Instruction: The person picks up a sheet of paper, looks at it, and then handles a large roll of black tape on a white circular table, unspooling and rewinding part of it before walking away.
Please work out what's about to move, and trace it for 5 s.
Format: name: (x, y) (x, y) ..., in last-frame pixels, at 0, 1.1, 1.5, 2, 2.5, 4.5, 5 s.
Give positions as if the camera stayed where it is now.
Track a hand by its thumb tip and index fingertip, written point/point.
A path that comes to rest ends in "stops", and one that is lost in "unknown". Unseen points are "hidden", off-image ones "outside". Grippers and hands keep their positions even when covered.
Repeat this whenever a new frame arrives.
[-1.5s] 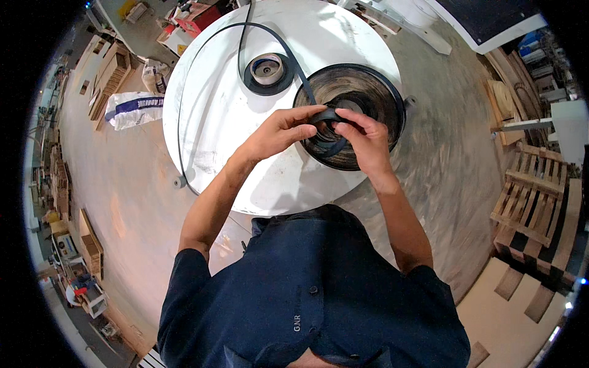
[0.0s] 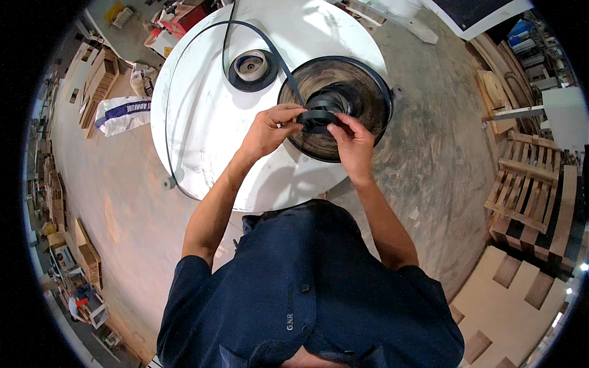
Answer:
left hand: (299, 130)/(307, 112) (283, 113)/(285, 108) (282, 116)/(285, 110) (273, 119)/(277, 114) (274, 116)/(279, 105) (296, 130)/(298, 119) (316, 108)/(308, 98)
right hand: (332, 126)/(336, 116) (389, 111)/(400, 108) (403, 131)/(391, 121) (388, 127)/(390, 122) (389, 117)/(392, 114) (317, 138)/(334, 115) (341, 113)/(350, 105)

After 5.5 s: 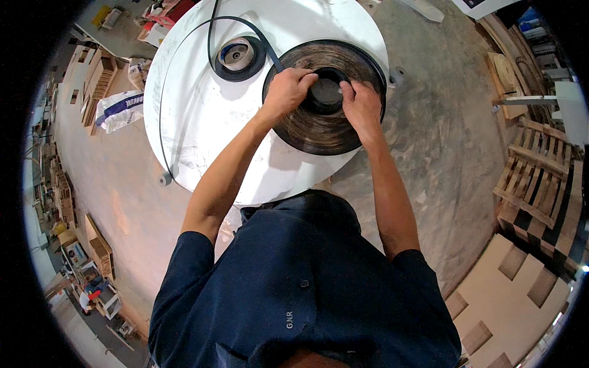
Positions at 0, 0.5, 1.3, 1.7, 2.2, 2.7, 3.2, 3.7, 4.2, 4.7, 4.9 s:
large roll of black tape: (325, 96) (323, 97) (325, 97) (321, 99) (324, 97) (323, 98) (323, 96) (324, 97) (318, 107) (311, 99) (316, 89)
left hand: (314, 79)/(312, 72) (311, 84)/(310, 76) (290, 141)/(297, 135) (283, 159)/(286, 156) (264, 130)/(271, 114) (249, 114)/(256, 110) (250, 97)/(253, 93) (252, 97)/(254, 94) (242, 124)/(248, 117) (246, 153)/(250, 144) (251, 152)/(257, 141)
right hand: (341, 86)/(352, 79) (338, 86)/(344, 71) (387, 111)/(397, 99) (381, 117)/(386, 110) (355, 120)/(389, 112) (354, 131)/(386, 120) (335, 137)/(355, 117) (277, 127)/(283, 106) (302, 162)/(294, 144) (353, 142)/(331, 141) (368, 126)/(347, 126)

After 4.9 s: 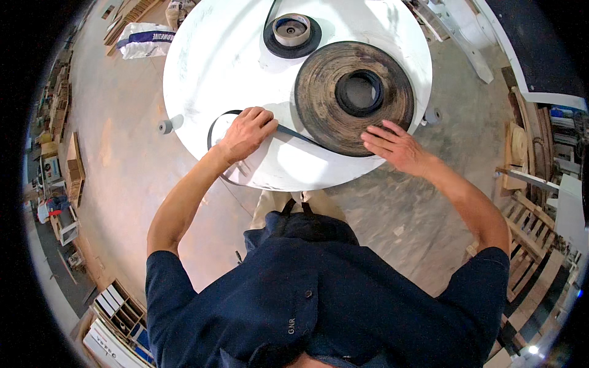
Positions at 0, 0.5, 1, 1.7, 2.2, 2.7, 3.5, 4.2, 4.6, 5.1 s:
large roll of black tape: (355, 97) (367, 80) (366, 88) (361, 102) (360, 105) (351, 126) (351, 127) (329, 126) (312, 119) (312, 123)
left hand: (266, 132)/(276, 123) (288, 135)/(296, 127) (273, 121)/(283, 109) (254, 122)/(267, 113) (263, 121)/(270, 114) (256, 119)/(269, 109) (259, 121)/(270, 111) (249, 116)/(259, 106) (236, 112)/(247, 101) (240, 114)/(245, 108)
right hand: (388, 151)/(369, 144) (322, 105)/(331, 83) (319, 112)/(327, 91) (341, 152)/(335, 137) (304, 98)/(323, 76) (315, 167)/(308, 144) (387, 117)/(385, 76) (349, 96)/(318, 70) (274, 126)/(263, 126) (266, 165)/(265, 140)

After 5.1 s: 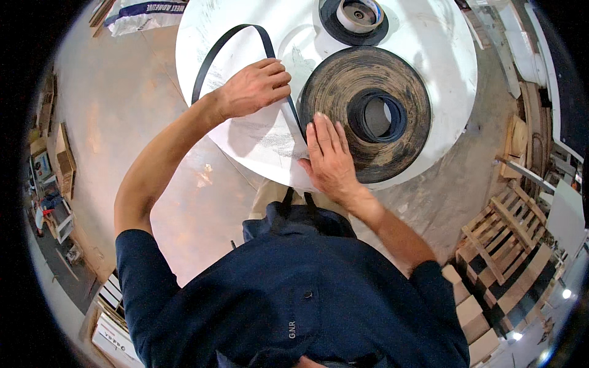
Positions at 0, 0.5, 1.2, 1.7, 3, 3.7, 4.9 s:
large roll of black tape: (366, 114) (362, 112) (364, 105) (346, 109) (328, 113) (327, 110) (331, 128)
left hand: (275, 95)/(283, 88) (264, 88)/(274, 82) (263, 98)/(273, 93) (262, 95)/(271, 90) (274, 86)/(266, 71) (300, 61)/(296, 47) (278, 116)/(285, 95)
right hand: (310, 157)/(311, 130) (314, 169)/(307, 144) (422, 115)/(431, 105) (387, 62)/(386, 53) (410, 57)/(408, 48) (424, 118)/(427, 108) (393, 157)/(403, 151)

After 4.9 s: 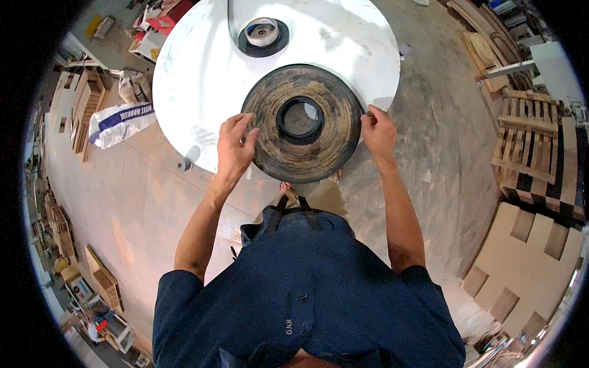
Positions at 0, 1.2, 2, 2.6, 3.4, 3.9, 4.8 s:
large roll of black tape: (301, 122) (295, 126) (290, 122) (287, 127) (299, 123) stops
left hand: (257, 133)/(254, 115) (297, 133)/(292, 128) (289, 115)/(284, 114) (269, 128)/(266, 127) (285, 116)/(281, 118) (296, 118)/(282, 113) (309, 127)/(305, 130)
right hand: (365, 117)/(370, 109) (353, 116)/(350, 104) (336, 119)/(333, 99) (341, 120)/(335, 105) (311, 134)/(307, 114) (306, 130)/(305, 119) (308, 115)/(311, 115)

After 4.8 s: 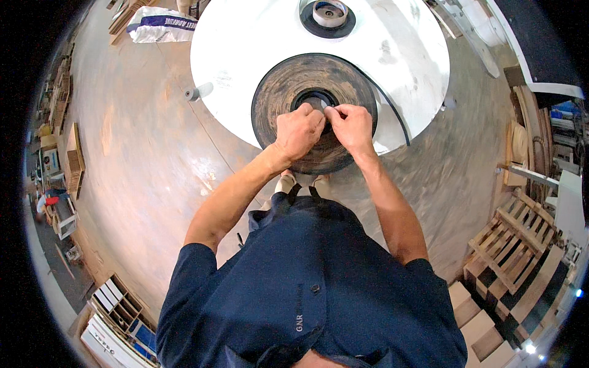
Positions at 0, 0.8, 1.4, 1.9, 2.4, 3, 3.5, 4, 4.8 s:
left hand: (322, 120)/(317, 121) (313, 131)/(312, 126) (309, 104)/(309, 97) (310, 119)/(311, 112) (301, 122)/(309, 116) (316, 118)/(314, 117) (303, 126)/(308, 116) (311, 132)/(310, 126) (324, 155)/(313, 119)
right hand: (327, 110)/(330, 111) (325, 110)/(322, 109) (321, 104)/(317, 99) (331, 97)/(326, 95) (322, 98)/(317, 94) (331, 108)/(330, 101) (328, 105)/(325, 104) (316, 105)/(312, 100) (331, 128)/(330, 106)

